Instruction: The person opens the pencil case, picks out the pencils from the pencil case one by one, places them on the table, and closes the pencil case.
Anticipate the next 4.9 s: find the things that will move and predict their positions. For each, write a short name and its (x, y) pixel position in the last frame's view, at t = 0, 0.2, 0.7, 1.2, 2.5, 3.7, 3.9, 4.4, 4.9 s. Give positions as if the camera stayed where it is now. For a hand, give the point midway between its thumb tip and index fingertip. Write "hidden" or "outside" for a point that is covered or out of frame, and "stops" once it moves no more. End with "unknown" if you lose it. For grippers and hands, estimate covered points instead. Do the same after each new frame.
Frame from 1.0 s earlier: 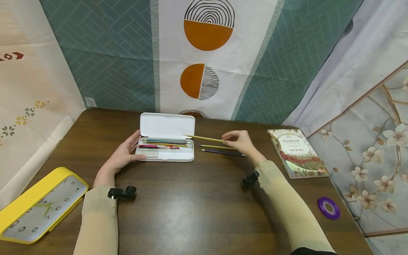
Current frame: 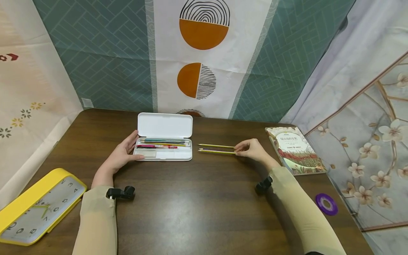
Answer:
right hand: (234, 152) (234, 153) (233, 155) (233, 156) (191, 135) (177, 142) (176, 142) (176, 141) (177, 139)

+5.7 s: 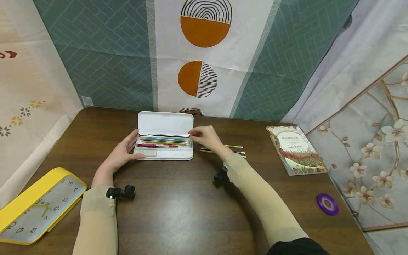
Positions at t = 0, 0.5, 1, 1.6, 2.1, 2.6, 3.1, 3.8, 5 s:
dark striped pencil: (173, 136) (196, 135) (214, 136) (220, 147) (221, 152) (222, 156) (222, 156) (223, 156) (219, 156)
right hand: (187, 136) (211, 137) (228, 138) (234, 148) (234, 152) (233, 155) (234, 156) (234, 157) (227, 149)

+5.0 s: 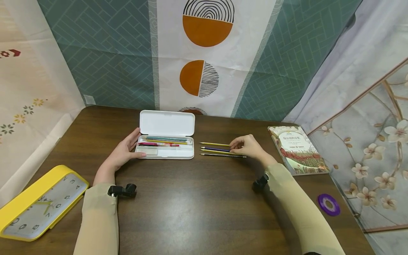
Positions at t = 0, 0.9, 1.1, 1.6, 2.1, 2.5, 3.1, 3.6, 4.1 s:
right hand: (228, 149) (194, 132) (189, 134) (182, 141) stops

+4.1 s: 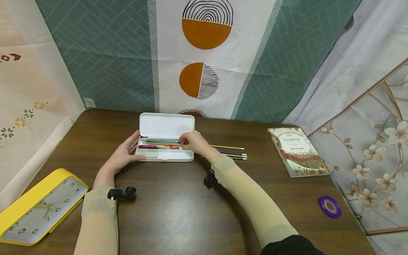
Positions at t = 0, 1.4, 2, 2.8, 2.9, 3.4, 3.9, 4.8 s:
yellow pencil: (167, 144) (167, 144) (168, 142) (190, 138) (195, 138) (216, 148) (223, 157) (223, 160)
right hand: (178, 144) (177, 143) (180, 140) (207, 137) (212, 138) (229, 147) (235, 156) (234, 160)

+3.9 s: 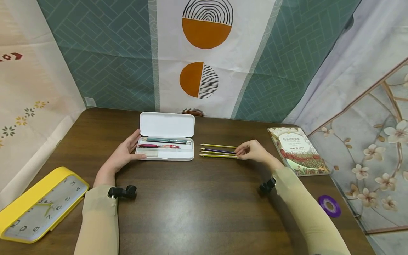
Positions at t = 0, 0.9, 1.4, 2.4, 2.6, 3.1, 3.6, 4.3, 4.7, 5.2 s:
yellow pencil: (222, 156) (222, 159) (223, 159) (234, 161) stops
right hand: (235, 156) (234, 160) (234, 160) (217, 148) (207, 143) (187, 134) (180, 141) (180, 143) stops

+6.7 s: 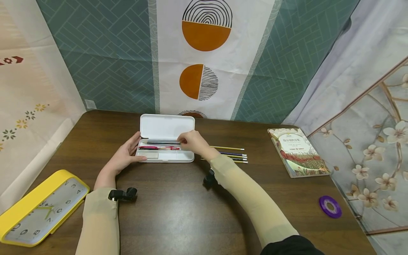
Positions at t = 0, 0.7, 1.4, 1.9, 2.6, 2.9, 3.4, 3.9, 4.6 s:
dark green striped pencil: (166, 143) (178, 132) (213, 140) (223, 154) (224, 162) stops
right hand: (178, 142) (195, 133) (227, 140) (236, 154) (236, 160) (237, 161) (236, 162) (236, 164) (235, 160)

